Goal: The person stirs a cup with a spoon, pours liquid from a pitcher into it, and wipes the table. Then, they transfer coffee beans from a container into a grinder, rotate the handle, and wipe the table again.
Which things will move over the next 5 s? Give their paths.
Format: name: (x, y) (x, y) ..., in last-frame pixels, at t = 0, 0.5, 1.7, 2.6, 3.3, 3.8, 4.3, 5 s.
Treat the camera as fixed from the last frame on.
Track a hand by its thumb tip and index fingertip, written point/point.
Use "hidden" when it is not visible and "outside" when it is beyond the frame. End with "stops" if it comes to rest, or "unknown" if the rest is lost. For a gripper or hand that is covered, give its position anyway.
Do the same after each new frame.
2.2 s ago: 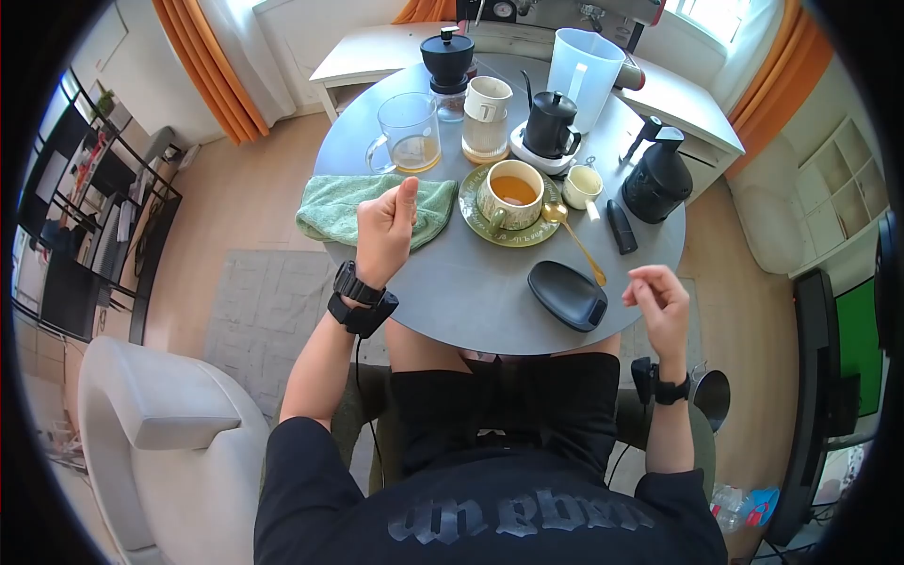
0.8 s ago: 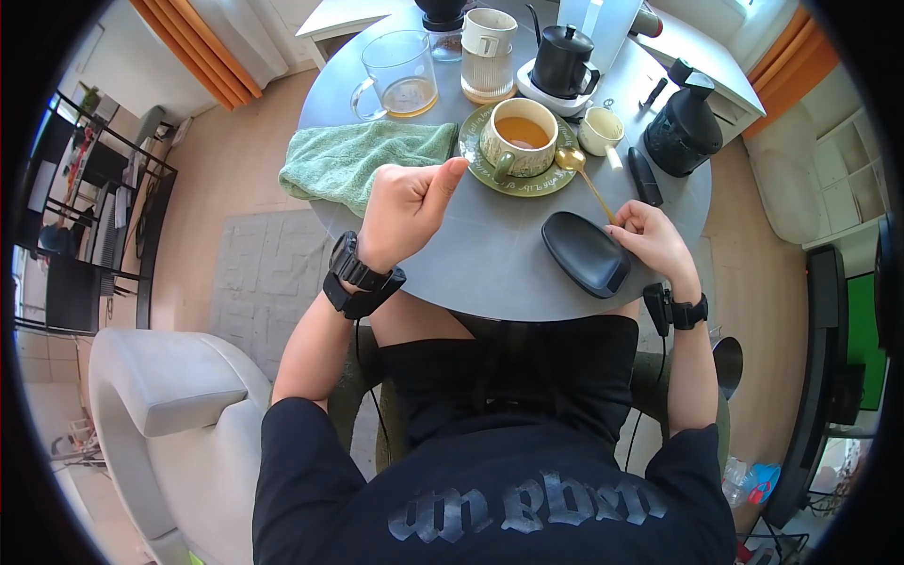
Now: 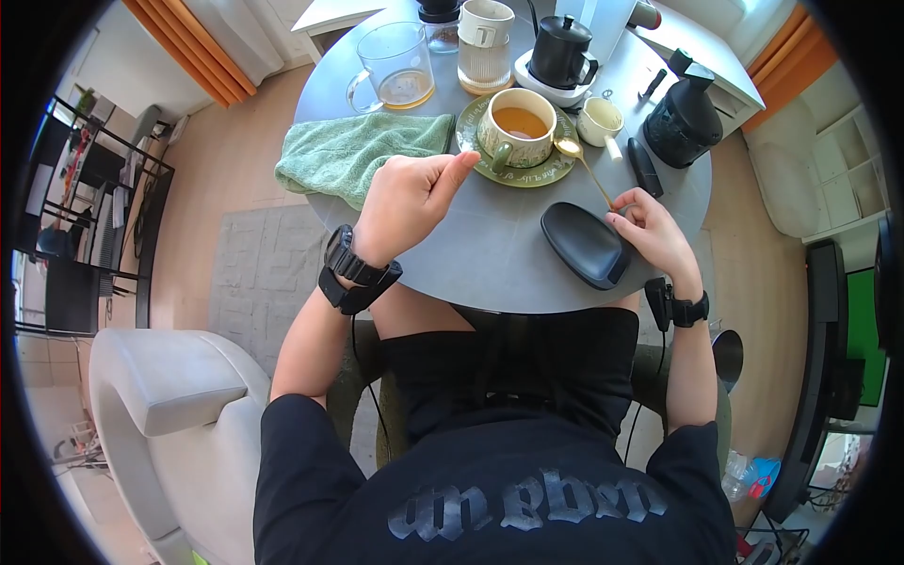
black oval scoop dish: (585, 244) (585, 244) (600, 239) (608, 243) (597, 106) (564, 240) (559, 246) (553, 243)
right hand: (610, 218)/(617, 212) (607, 262)/(629, 217) (591, 289)/(627, 208) (603, 289)/(640, 273) (591, 135)/(639, 122) (571, 278)/(603, 251) (567, 284)/(588, 253) (588, 298)/(595, 285)

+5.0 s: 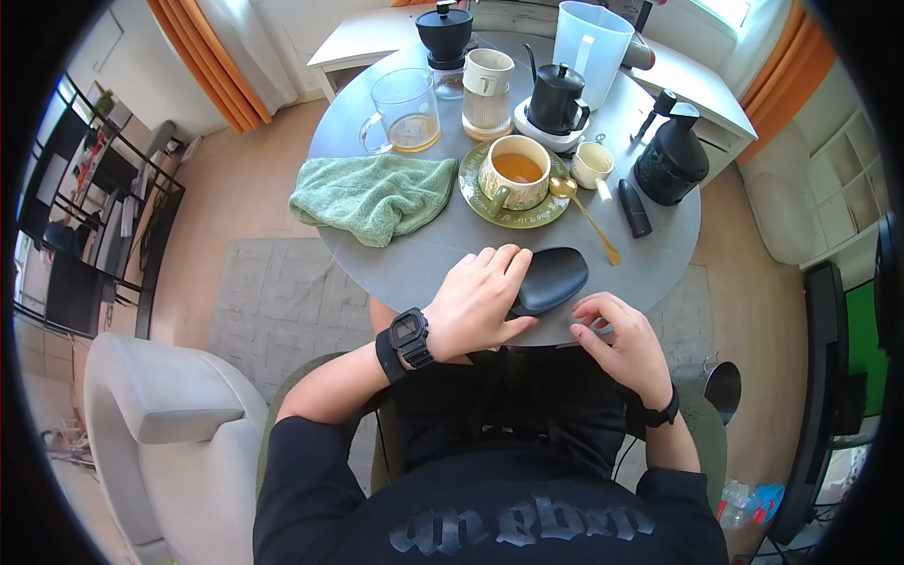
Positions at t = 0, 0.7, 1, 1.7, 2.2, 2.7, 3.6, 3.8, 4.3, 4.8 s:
black oval scoop dish: (545, 280) (535, 258) (480, 173) (505, 145) (501, 139) (545, 221) (551, 282) stops
left hand: (535, 319)/(525, 254) (530, 299)/(529, 220) (487, 211)/(475, 140) (502, 173)/(491, 135) (509, 168)/(488, 127) (538, 261)/(526, 215) (541, 320)/(532, 281) (537, 293)/(528, 264) (521, 263)/(509, 246) (515, 261)/(497, 248)
right hand: (578, 329)/(585, 318) (595, 344)/(599, 327) (592, 345)/(597, 326) (596, 347)/(602, 330) (598, 344)/(603, 330) (600, 342)/(604, 330) (594, 332)/(597, 326) (596, 324)/(595, 322) (662, 233)/(656, 226) (686, 134)/(724, 129)

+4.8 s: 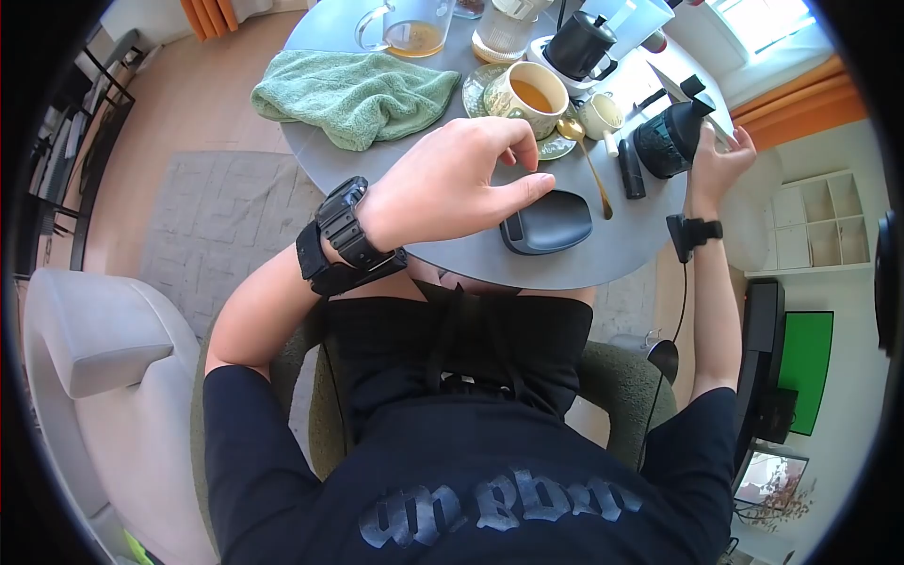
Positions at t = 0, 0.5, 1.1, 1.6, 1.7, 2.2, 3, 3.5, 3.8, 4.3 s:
left hand: (546, 186)/(521, 168) (544, 190)/(525, 170) (535, 172)/(519, 150) (538, 174)/(521, 154) (536, 173)/(520, 153) (530, 168)/(514, 147) (458, 81)/(432, 51) (457, 15)/outside (466, 10)/outside (451, 11)/outside
right hand: (703, 120)/(737, 130) (665, 111)/(707, 129) (669, 120)/(705, 121) stops

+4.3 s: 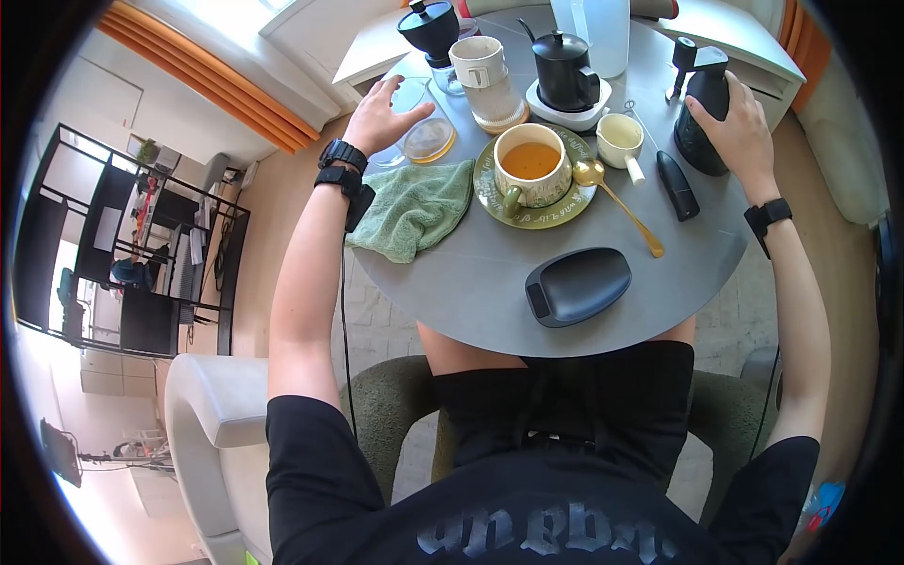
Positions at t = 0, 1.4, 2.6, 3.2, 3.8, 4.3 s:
left hand: (431, 109)/(398, 78) (416, 211)/(373, 181) unknown
right hand: (693, 99)/(728, 71) (691, 99)/(725, 70) (726, 84)/(751, 39) (544, 52)/(547, 20) (528, 62)/(561, 38) (529, 69)/(563, 37)

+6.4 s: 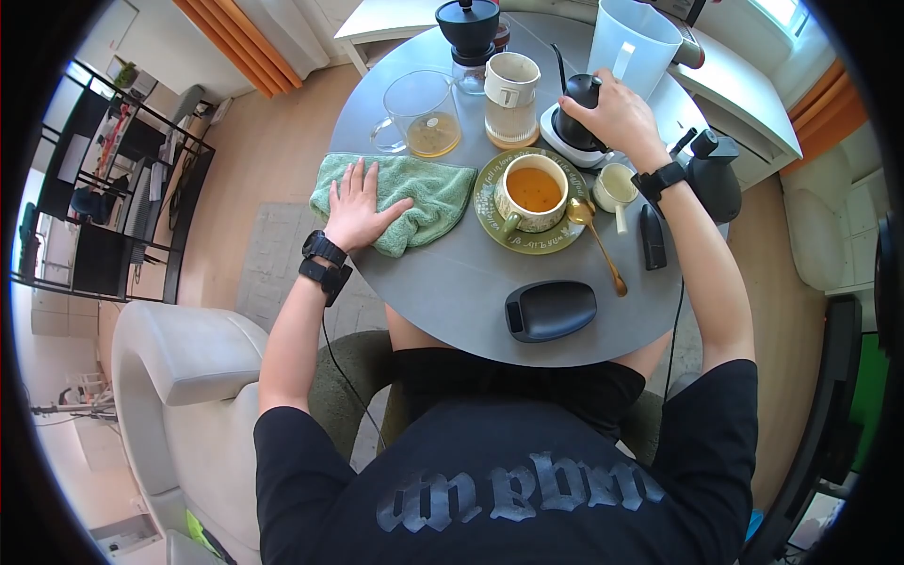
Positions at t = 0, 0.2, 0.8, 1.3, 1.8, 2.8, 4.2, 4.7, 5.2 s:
small cream pitcher with handle: (616, 188) (616, 188) (616, 188) (614, 188) (622, 196) (551, 179) (620, 195) stops
right hand: (561, 99)/(600, 80) (561, 99)/(600, 78) (628, 141)/(641, 113) (630, 217)/(624, 223) (631, 219)/(613, 233) (570, 218)/(578, 215) (629, 216)/(613, 229) (658, 270)/(642, 264) (665, 295)/(646, 289)

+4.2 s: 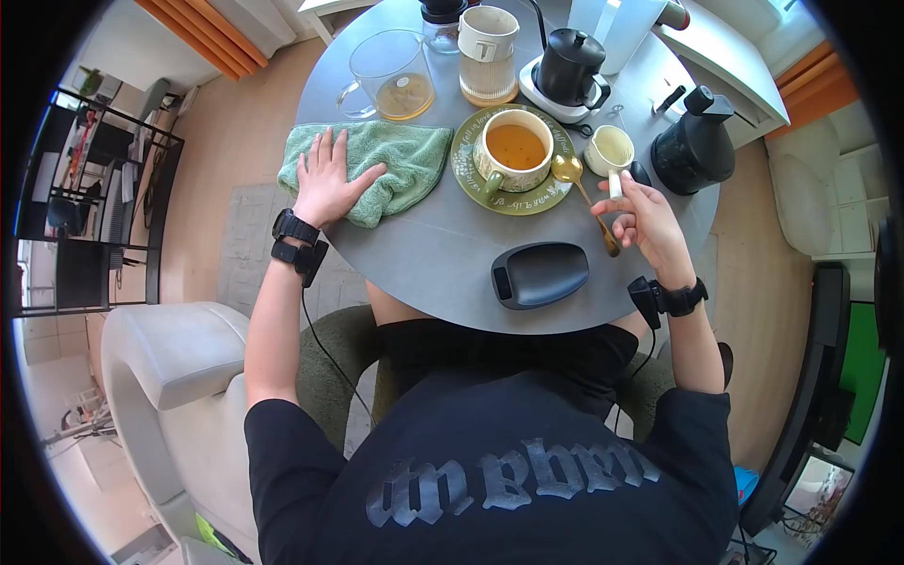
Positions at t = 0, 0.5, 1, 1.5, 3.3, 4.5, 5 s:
patterned cup with green handle: (514, 151) (514, 151) (514, 151) (513, 150) (483, 139) (498, 153) (512, 152)
right hand: (620, 174)/(602, 188) (654, 230)/(636, 223) (663, 257)/(642, 251) (666, 264)/(645, 258) unknown

